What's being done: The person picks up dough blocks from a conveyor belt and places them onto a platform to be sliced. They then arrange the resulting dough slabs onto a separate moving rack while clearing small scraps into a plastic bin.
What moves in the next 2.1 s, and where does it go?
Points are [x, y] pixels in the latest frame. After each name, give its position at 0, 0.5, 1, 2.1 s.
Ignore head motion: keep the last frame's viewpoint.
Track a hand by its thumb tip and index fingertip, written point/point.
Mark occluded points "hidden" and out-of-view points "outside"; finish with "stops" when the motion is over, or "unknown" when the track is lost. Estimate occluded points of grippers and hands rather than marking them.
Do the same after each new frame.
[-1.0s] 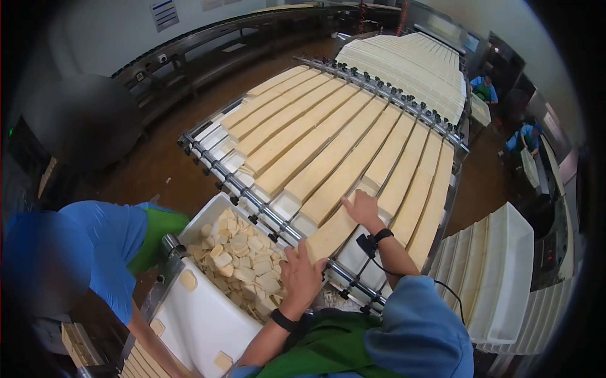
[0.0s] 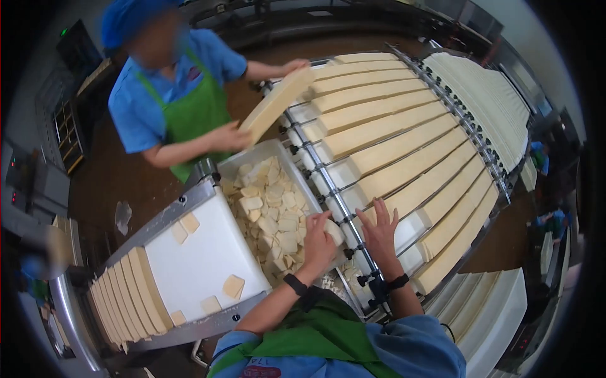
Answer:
long sliced dough block: [405, 201] [393, 207] [397, 204] hidden
left hand: [323, 235]/[330, 213] [271, 262]/[269, 246] [239, 277]/[233, 264] [176, 312]/[159, 316]
right hand: [362, 228]/[360, 211] [360, 232]/[353, 225] [361, 230]/[357, 213] [146, 259]/[142, 246]

